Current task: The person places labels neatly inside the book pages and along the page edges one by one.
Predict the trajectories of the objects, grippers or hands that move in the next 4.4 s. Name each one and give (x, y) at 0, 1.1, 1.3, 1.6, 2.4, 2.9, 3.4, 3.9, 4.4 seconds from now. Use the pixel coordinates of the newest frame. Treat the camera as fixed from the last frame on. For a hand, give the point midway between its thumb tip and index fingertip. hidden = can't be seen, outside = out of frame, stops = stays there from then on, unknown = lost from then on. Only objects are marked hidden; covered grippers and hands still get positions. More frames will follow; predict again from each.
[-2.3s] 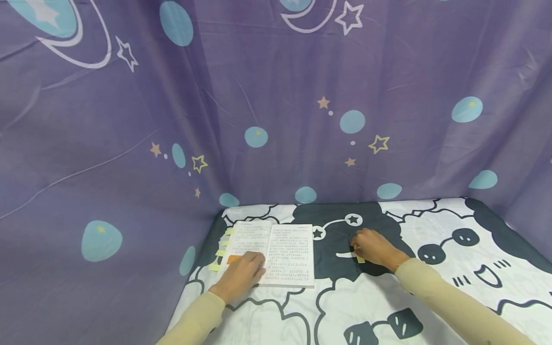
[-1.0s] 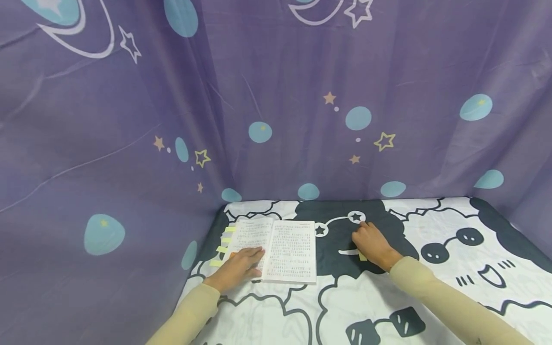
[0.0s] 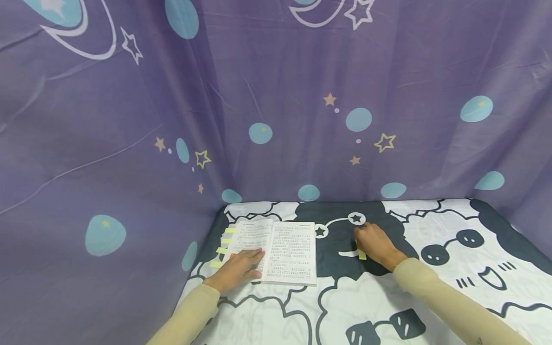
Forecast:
yellow sticky label: hidden (361, 254) (361, 252) (360, 251) (361, 251) (360, 249) (360, 247) (358, 243) (352, 234)
right hand: (354, 239) (356, 239) (355, 239) (356, 240) (354, 242) (355, 238) (355, 237) (354, 234) (344, 233)

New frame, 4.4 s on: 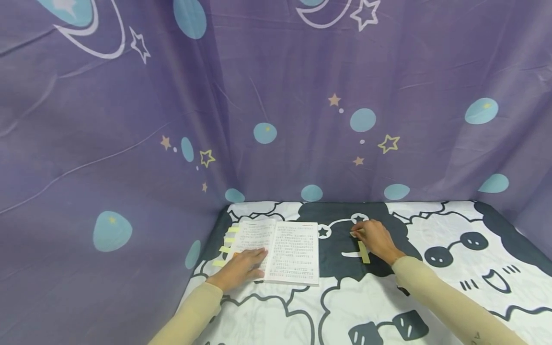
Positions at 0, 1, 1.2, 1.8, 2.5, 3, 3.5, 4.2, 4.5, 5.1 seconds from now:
yellow sticky label: (354, 235) (331, 227) (327, 228) (318, 227) (311, 230) (311, 231) (311, 230) (311, 230) (312, 232) (319, 231)
right hand: (346, 233) (327, 228) (324, 227) (314, 225) (310, 230) (306, 232) (304, 234) (306, 233) (310, 236) (337, 239)

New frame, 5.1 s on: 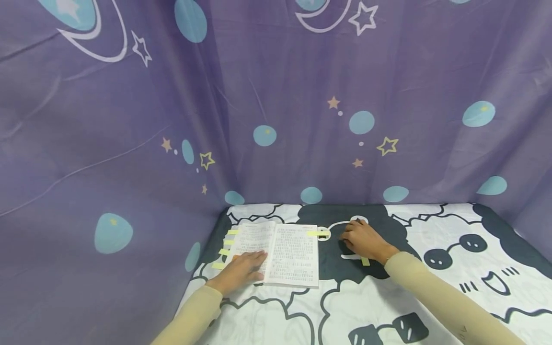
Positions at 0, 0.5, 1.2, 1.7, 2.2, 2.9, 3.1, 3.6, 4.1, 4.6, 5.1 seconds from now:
right hand: (336, 240) (349, 249) (358, 262) (359, 259) (358, 253) (355, 249) (354, 246) (355, 245) (354, 241) stops

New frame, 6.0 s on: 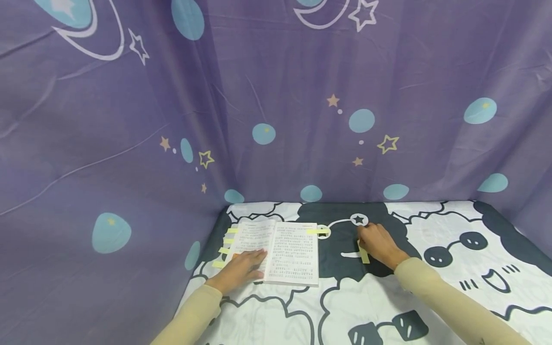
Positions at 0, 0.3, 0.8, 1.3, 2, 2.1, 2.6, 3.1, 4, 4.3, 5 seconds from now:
yellow sticky label: (363, 252) (363, 252) (363, 251) (361, 245) (348, 236) (346, 237) (339, 236) (327, 236) (313, 239) (311, 239) (309, 241)
right hand: (358, 239) (358, 237) (358, 239) (353, 235) (344, 237) (342, 237) (335, 237) (326, 236) (308, 238) (305, 240) (305, 242)

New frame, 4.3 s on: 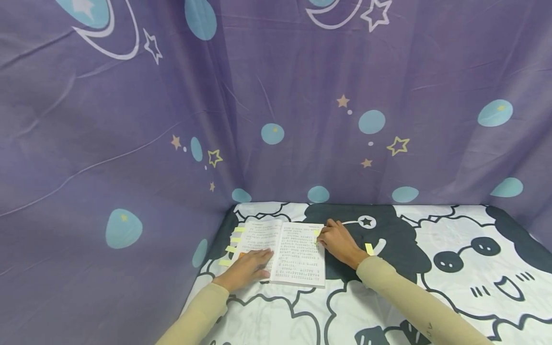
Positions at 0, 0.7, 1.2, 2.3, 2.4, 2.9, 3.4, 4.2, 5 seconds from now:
right hand: (312, 241) (312, 243) (313, 244) (337, 245) (339, 245) (355, 247) (364, 259) (366, 264) (363, 253)

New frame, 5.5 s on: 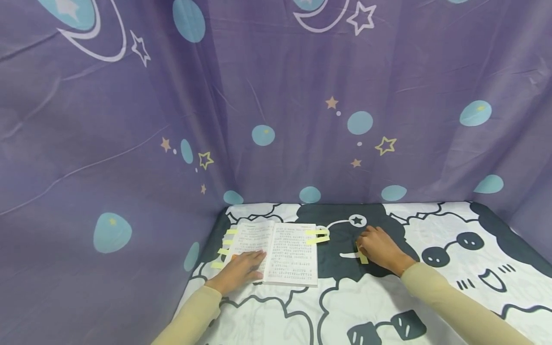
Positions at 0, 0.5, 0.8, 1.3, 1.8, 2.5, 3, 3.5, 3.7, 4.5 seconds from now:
yellow sticky label: hidden hidden hidden hidden hidden (363, 257) (362, 253) (362, 253) (362, 252) (350, 243)
right hand: (355, 248) (353, 244) (354, 245) (353, 242) (353, 242) (355, 240) (357, 240) (354, 239) (355, 239) (346, 242)

